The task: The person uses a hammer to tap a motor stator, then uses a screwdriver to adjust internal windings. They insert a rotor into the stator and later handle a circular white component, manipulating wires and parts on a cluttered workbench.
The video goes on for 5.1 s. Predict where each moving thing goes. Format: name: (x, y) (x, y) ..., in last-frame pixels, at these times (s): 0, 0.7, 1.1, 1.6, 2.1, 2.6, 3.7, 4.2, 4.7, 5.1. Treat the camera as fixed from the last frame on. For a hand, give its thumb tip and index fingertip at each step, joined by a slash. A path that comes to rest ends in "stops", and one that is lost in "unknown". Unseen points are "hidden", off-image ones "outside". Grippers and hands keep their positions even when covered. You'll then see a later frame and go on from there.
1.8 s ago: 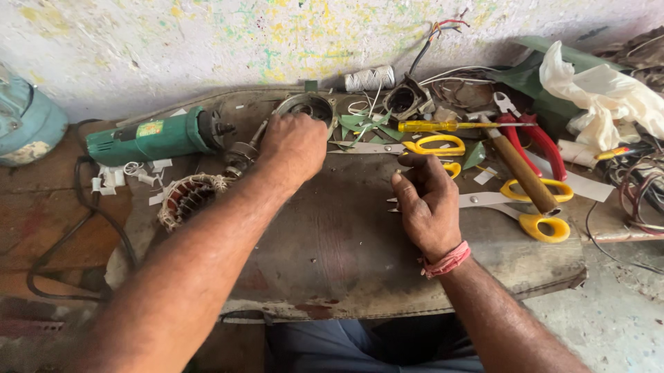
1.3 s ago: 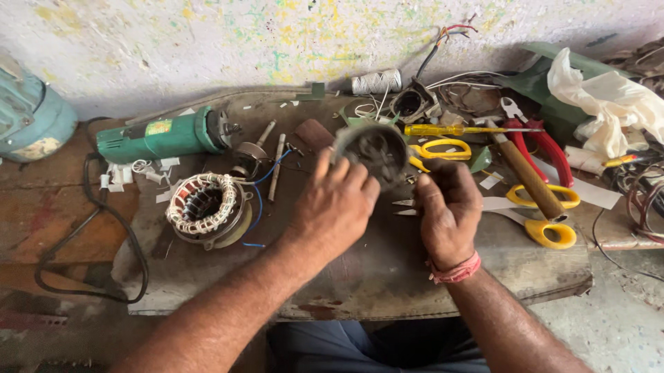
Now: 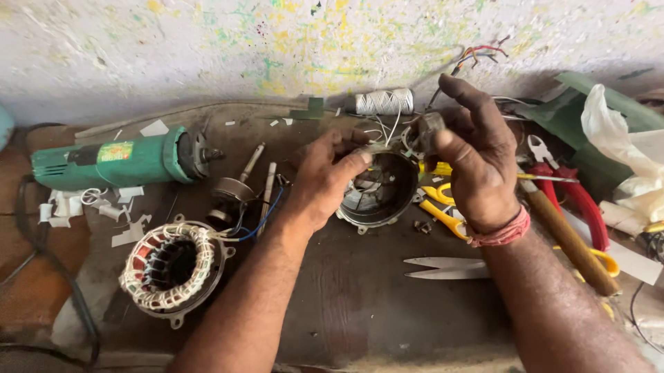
round white metal motor end cover: (376, 186) (392, 155) (399, 193) (371, 182) (371, 181) (376, 178) (373, 178) (373, 181) stops
small grey metal bearing cap: (426, 135) hidden hidden (418, 163) hidden hidden (386, 186) stops
left hand: (367, 159)/(368, 141) (426, 216)/(414, 152) (380, 177)/(385, 159) (353, 145)/(363, 150) (355, 146)/(369, 149) (353, 144)/(363, 149) (354, 144)/(362, 152) (364, 149)/(364, 153) (366, 149)/(367, 150) (370, 151)/(369, 149)
right hand: (448, 136)/(450, 90) (434, 151)/(411, 142) (427, 150)/(421, 154) (402, 175)/(399, 157) (382, 182)/(379, 172) (483, 117)/(475, 111) (386, 212)/(388, 195) (391, 202)/(382, 163) (389, 203)/(383, 167) (394, 207)/(385, 174)

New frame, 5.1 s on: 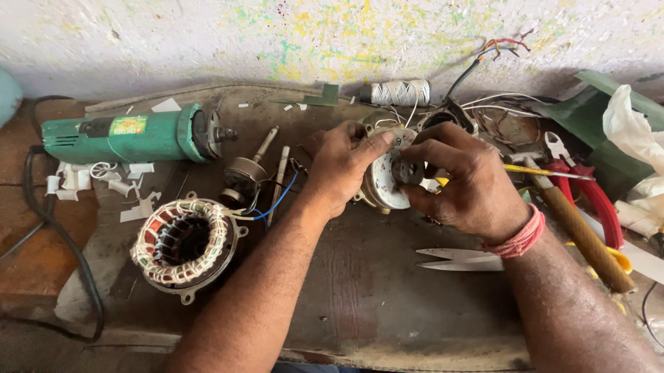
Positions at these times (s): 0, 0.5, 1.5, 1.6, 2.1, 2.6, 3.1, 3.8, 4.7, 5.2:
round white metal motor end cover: (390, 168) (389, 168) (388, 166) (389, 166) (389, 165) (390, 167) (391, 167) (392, 167) (384, 156) (382, 162)
small grey metal bearing cap: (409, 170) (407, 169) (404, 170) (402, 170) (404, 166) (409, 168) (408, 168) (408, 167) (420, 160) (406, 166)
left hand: (388, 134)/(384, 133) (389, 135)/(385, 132) (392, 163)/(388, 128) (391, 163)/(387, 129) (387, 149)/(387, 129) (383, 133)/(392, 126) (385, 132)/(391, 131) (385, 131)/(392, 127) (365, 135)/(375, 119) (371, 137)/(376, 127)
right hand: (410, 192)/(403, 157) (407, 193)/(402, 157) (399, 196)/(399, 154) (399, 192)/(399, 153) (406, 195)/(413, 130) (404, 195)/(405, 154) (402, 191)/(401, 149) (403, 188)/(413, 148) (408, 184)/(423, 140) (400, 189)/(397, 144)

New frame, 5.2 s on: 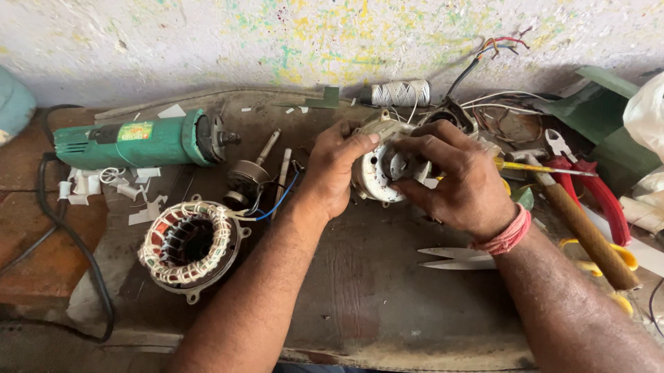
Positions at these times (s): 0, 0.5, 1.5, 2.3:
left hand: (370, 137)/(375, 128) (376, 140)/(376, 134) (385, 145)/(393, 133) (387, 138)/(397, 138)
right hand: (399, 187)/(395, 143) (402, 191)/(396, 148) (402, 191)/(410, 156) (402, 198)/(402, 162)

